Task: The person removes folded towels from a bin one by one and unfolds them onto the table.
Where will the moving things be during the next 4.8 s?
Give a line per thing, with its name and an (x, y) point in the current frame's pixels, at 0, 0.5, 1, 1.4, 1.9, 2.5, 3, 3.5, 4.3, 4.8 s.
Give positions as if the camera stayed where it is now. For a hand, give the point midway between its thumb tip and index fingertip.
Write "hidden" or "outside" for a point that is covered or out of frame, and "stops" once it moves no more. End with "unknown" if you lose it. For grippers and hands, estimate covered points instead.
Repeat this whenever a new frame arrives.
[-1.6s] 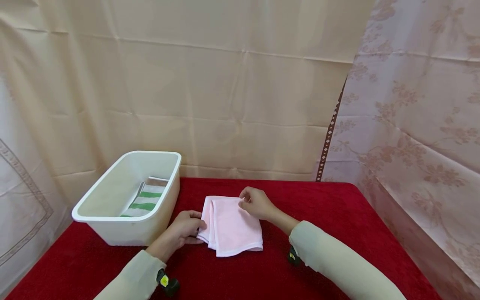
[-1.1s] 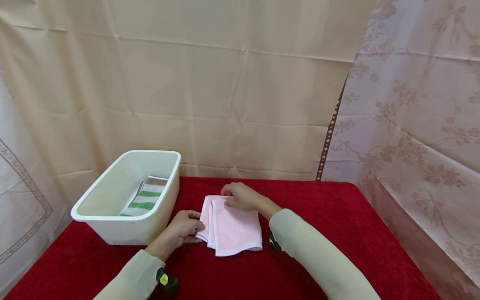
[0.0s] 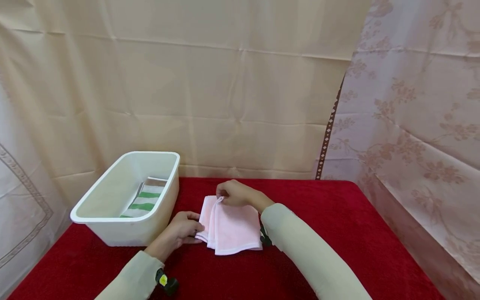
pink towel: (230, 225) (231, 224) (231, 221) (246, 219) (252, 221) stops
right hand: (222, 201) (238, 197) (261, 193) (285, 191) (296, 195) (294, 205) (291, 203) (290, 204) (303, 219) (306, 221)

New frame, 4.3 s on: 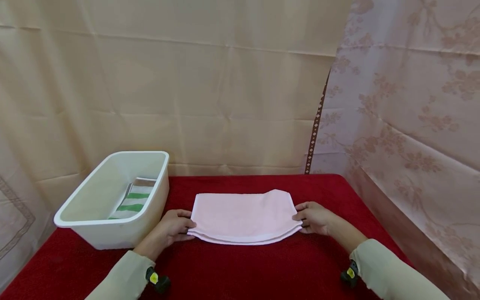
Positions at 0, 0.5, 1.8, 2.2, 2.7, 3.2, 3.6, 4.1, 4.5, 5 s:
pink towel: (244, 217) (245, 217) (245, 218) (246, 217) (247, 216) (249, 216) (249, 226) (247, 239) (244, 246) (241, 247)
left hand: (196, 220) (195, 220) (199, 210) (199, 208) (200, 203) (198, 203) (197, 212) (193, 223) (188, 231) (187, 240)
right hand: (293, 214) (296, 215) (288, 208) (288, 206) (290, 200) (293, 200) (296, 209) (295, 220) (294, 228) (294, 234)

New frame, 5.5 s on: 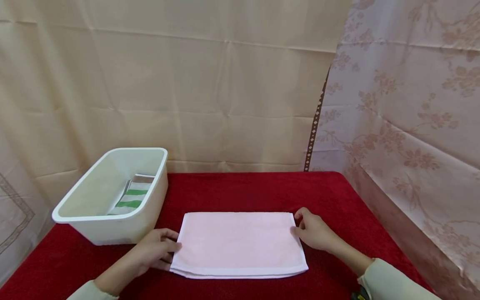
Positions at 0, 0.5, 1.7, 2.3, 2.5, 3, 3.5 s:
right hand: (293, 226) (289, 243) (274, 213) (272, 212) (265, 215) (243, 220) (227, 230)

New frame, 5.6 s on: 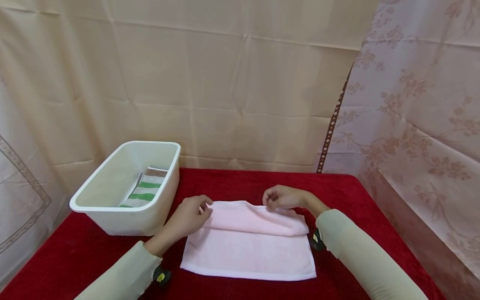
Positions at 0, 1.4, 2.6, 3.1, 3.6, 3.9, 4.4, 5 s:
pink towel: (249, 237) (249, 235) (249, 225) stops
left hand: (212, 209) (205, 198) (204, 178) (205, 172) (206, 167) (206, 167) (206, 170) (207, 175)
right hand: (267, 209) (294, 207) (291, 186) (287, 179) (287, 174) (287, 173) (285, 174) (285, 177)

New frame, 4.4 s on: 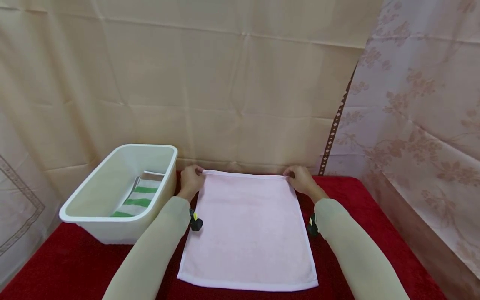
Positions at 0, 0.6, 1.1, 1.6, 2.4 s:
left hand: (204, 173) (206, 178) (206, 178) (211, 173) (223, 162)
right hand: (286, 177) (286, 180) (286, 181) (287, 181) (271, 178)

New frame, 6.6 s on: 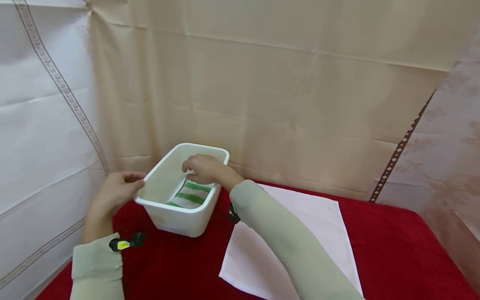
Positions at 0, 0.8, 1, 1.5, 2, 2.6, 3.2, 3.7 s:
right hand: (186, 175) (181, 185) (178, 188) (179, 199) (183, 204) (185, 207) (190, 206) (185, 205)

